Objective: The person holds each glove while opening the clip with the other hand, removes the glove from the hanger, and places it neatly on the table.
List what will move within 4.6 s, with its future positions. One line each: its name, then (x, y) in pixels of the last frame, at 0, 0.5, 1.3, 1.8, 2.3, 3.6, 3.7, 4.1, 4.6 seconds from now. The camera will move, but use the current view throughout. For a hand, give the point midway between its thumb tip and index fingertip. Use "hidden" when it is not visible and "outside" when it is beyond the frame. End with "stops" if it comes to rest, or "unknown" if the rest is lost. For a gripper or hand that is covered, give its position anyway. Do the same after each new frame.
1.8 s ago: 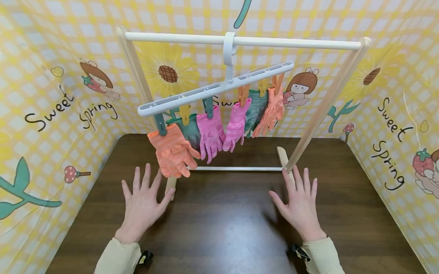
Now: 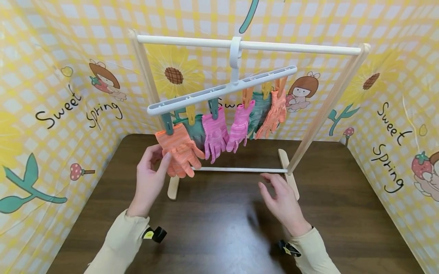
orange glove: (179, 151) (181, 152) (181, 153) (182, 155) (180, 158) (179, 162) stops
right hand: (252, 180) (243, 175) (212, 158) (188, 146) (173, 135) (161, 120) stops

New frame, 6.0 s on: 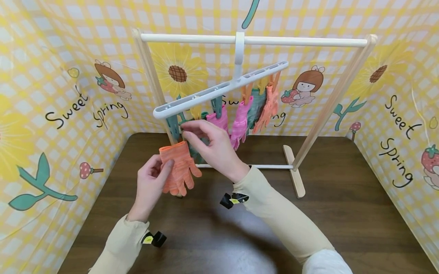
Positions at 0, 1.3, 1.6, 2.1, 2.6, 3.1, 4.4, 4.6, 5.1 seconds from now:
orange glove: (178, 167) (157, 169) (155, 165) (158, 160) (162, 174) (149, 177) (142, 181) stops
left hand: (166, 160) (147, 163) (143, 161) (146, 161) (153, 176) (155, 185) (163, 163) (163, 154) (169, 140)
right hand: (177, 132) (211, 154) (212, 156) (214, 159) (214, 161) (213, 162) (211, 161) (211, 160) (210, 157)

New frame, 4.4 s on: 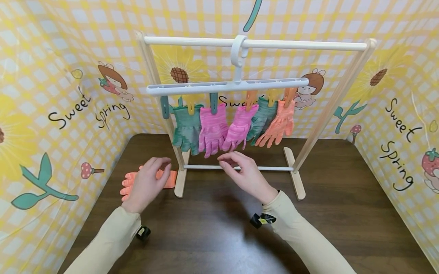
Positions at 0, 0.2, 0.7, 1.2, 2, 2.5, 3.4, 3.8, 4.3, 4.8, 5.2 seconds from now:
green glove: (187, 129) (187, 129) (187, 129) (190, 130) (189, 133) (187, 134) (188, 140) (189, 141) (192, 142) stops
left hand: (164, 164) (164, 155) (170, 141) (174, 133) (177, 135) (176, 135) (177, 139) (176, 140) (178, 139) (180, 139) (182, 139)
right hand: (212, 162) (211, 161) (211, 158) (210, 156) (197, 140) (189, 122) (188, 112) (186, 109) (183, 104) stops

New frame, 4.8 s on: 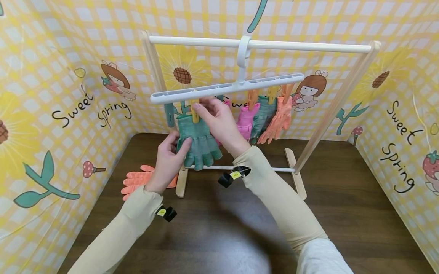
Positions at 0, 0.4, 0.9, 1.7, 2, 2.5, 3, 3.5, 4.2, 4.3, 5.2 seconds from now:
green glove: (197, 142) (199, 142) (200, 148) (198, 156) (198, 158) (196, 162) (200, 169) (222, 177) (222, 190) (222, 190) (219, 184)
left hand: (183, 139) (185, 139) (187, 144) (184, 153) (184, 155) (182, 158) (189, 168) (205, 175) (214, 191) (216, 195) (216, 189)
right hand: (188, 103) (189, 104) (189, 105) (190, 107) (191, 108) (198, 122) (219, 141) (242, 155) (259, 169) (260, 169) (261, 174)

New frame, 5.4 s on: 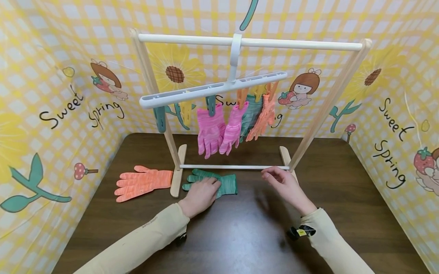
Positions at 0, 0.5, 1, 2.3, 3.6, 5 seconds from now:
pink glove: (211, 131) (211, 131) (211, 131) (218, 136) (214, 140) (217, 142)
left hand: (211, 188) (211, 186) (201, 166) (204, 136) (198, 137) (198, 138)
right hand: (255, 173) (254, 174) (254, 172) (252, 165) (233, 140) (206, 103)

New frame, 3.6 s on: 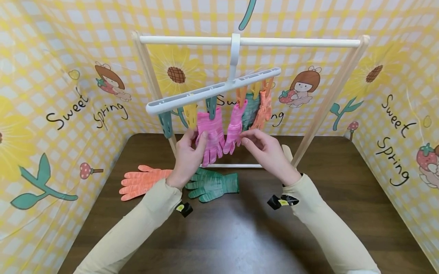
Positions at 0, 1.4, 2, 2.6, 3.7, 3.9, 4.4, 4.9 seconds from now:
pink glove: (211, 135) (212, 141) (212, 141) (214, 145) (215, 155) (216, 156) (218, 160) (221, 162)
left hand: (199, 136) (199, 137) (201, 133) (202, 141) (203, 151) (205, 151) (207, 154) (212, 158)
right hand: (233, 138) (206, 102) (203, 102) (204, 101) (205, 102) (206, 103) (214, 110) (241, 125)

